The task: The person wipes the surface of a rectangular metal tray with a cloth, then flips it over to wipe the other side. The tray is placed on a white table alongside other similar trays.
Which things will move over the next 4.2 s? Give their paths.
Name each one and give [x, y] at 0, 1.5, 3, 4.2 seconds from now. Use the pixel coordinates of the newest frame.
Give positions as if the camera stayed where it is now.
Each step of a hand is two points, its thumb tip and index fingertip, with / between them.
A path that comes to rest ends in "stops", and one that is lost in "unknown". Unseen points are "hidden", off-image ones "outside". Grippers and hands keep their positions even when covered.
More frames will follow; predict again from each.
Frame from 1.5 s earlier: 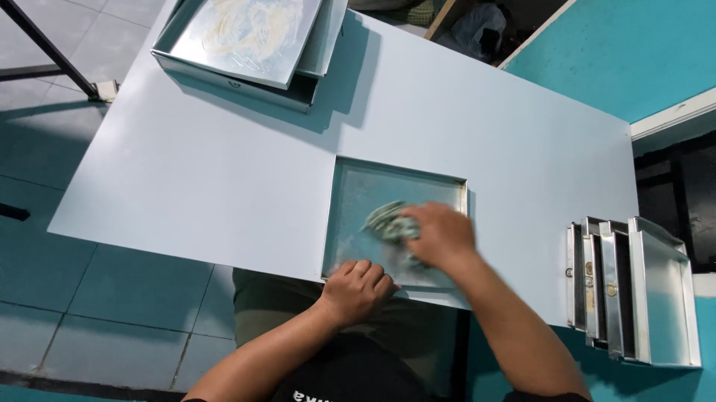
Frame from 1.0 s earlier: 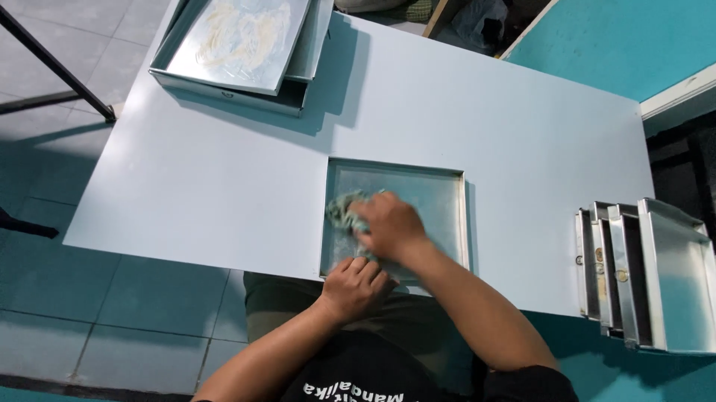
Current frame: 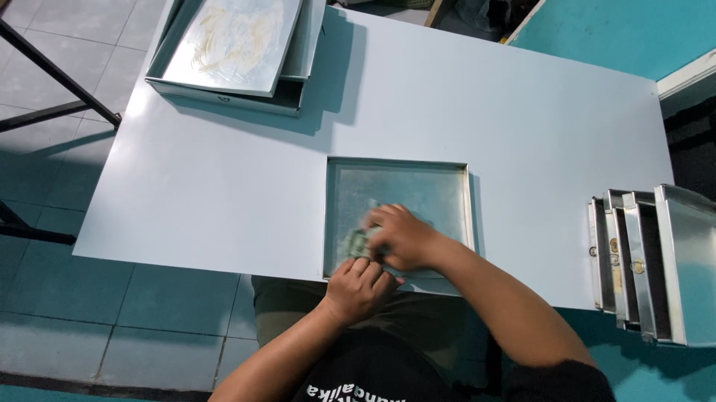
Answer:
crumpled green cloth: [364, 240] [471, 245] [453, 249] [373, 242]
left hand: [395, 276]/[380, 283] [325, 209]/[314, 196] [351, 260]/[338, 224] [384, 297]/[346, 227]
right hand: [385, 256]/[378, 259] [486, 228]/[475, 205] [455, 245]/[462, 217] [377, 256]/[362, 235]

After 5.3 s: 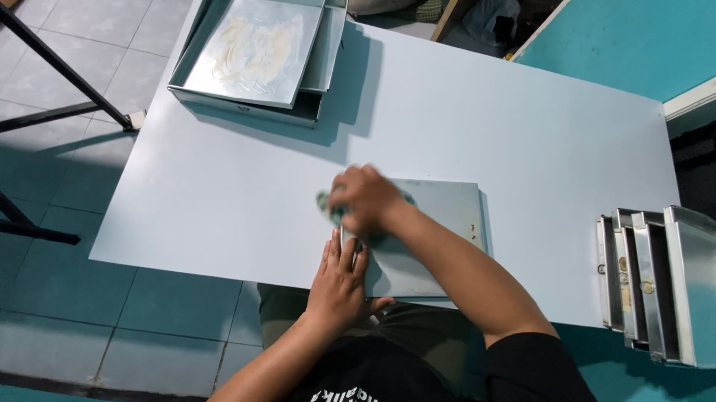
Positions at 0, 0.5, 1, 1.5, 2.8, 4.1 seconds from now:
crumpled green cloth: [341, 204] [386, 187] [469, 204] [472, 260] [444, 245] [415, 265]
left hand: [394, 303]/[363, 247] [396, 300]/[365, 245] [396, 300]/[367, 248] [394, 304]/[369, 246] [387, 201]/[369, 176] [385, 200]/[369, 180]
right hand: [346, 218]/[333, 209] [381, 179]/[384, 173] [475, 191]/[481, 185] [474, 267]/[478, 257] [451, 243]/[446, 236] [350, 284]/[363, 278]

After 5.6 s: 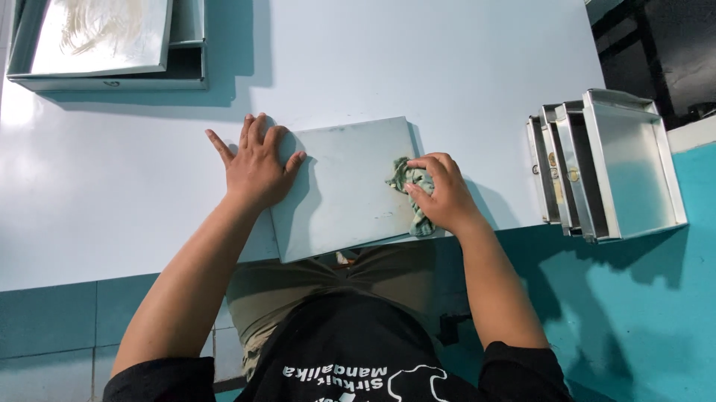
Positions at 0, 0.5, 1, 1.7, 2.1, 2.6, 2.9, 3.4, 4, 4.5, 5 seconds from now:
crumpled green cloth: [414, 192] [419, 190] [400, 173] [370, 140] [310, 190] [269, 127] [355, 130] [413, 187] [361, 150] [291, 169] [274, 115]
left hand: [303, 148]/[284, 135] [311, 167]/[296, 143] [358, 251]/[361, 210] [357, 243]/[360, 208] [358, 236]/[357, 227] [360, 236]/[357, 206] [361, 237]/[357, 204] [361, 235]/[357, 203] [365, 235]/[359, 206] [367, 235]/[361, 217] [359, 236]/[349, 211]
right hand: [410, 186]/[408, 167] [410, 201]/[433, 162] [416, 186]/[397, 167] [362, 146]/[360, 130] [279, 250]/[276, 249] [252, 143]/[249, 133] [342, 132]/[343, 113] [404, 184]/[416, 162] [347, 148]/[348, 121] [268, 195]/[265, 181] [269, 167]/[262, 161]

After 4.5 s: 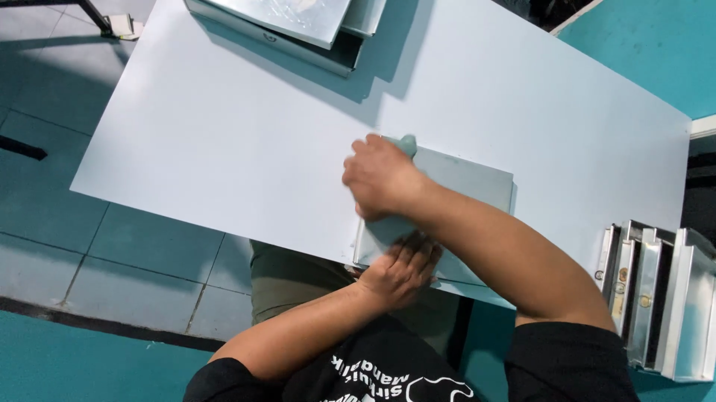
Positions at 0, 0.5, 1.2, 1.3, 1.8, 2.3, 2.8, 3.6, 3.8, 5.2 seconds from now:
shallow rectangular metal tray: [436, 214] [437, 217] [436, 218] [435, 216] [440, 209] [439, 205] [444, 210] [451, 213] stops
crumpled green cloth: [394, 184] [403, 130] [405, 130] [402, 142] [390, 215] [381, 222] [398, 170] [458, 247] [475, 254] [507, 276]
left hand: [439, 277]/[435, 255] [442, 280]/[439, 251] [438, 278]/[440, 248] [438, 278]/[439, 247] [445, 271]/[441, 249] [433, 272]/[433, 253] [439, 276]/[450, 247] [447, 277]/[455, 246] [440, 278]/[450, 248] [396, 185]/[381, 159]
right hand: [362, 200]/[362, 184] [376, 174]/[369, 165] [375, 172]/[367, 161] [369, 177]/[364, 169] [367, 207]/[363, 197] [360, 277]/[351, 266] [388, 175]/[389, 154] [462, 253]/[460, 229] [482, 258]/[479, 236] [517, 281]/[524, 236]

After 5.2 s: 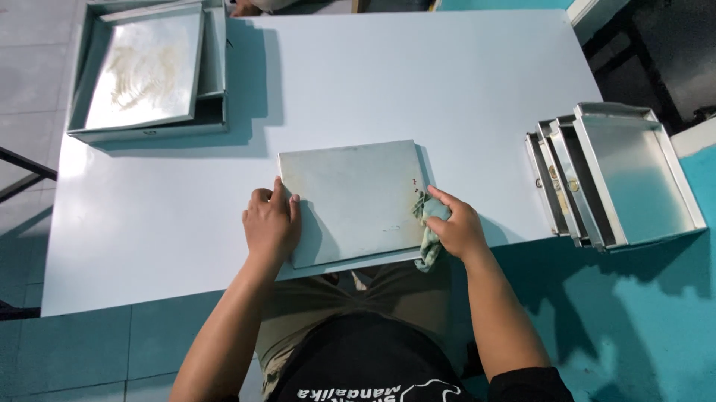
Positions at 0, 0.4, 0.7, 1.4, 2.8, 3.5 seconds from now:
shallow rectangular metal tray: [355, 201] [353, 183] [373, 205] [328, 186] [658, 177] [590, 172]
crumpled green cloth: [432, 226] [438, 218] [450, 220] [444, 212] stops
left hand: [294, 197]/[278, 181] [293, 201]/[261, 161] [288, 231]/[286, 230] [310, 239]/[309, 240] [306, 239]/[276, 217] [290, 225]/[271, 209]
right hand: [433, 226]/[427, 185] [447, 217]/[446, 171] [461, 207]/[467, 180] [390, 250]/[392, 245] outside [572, 241]/[601, 236]

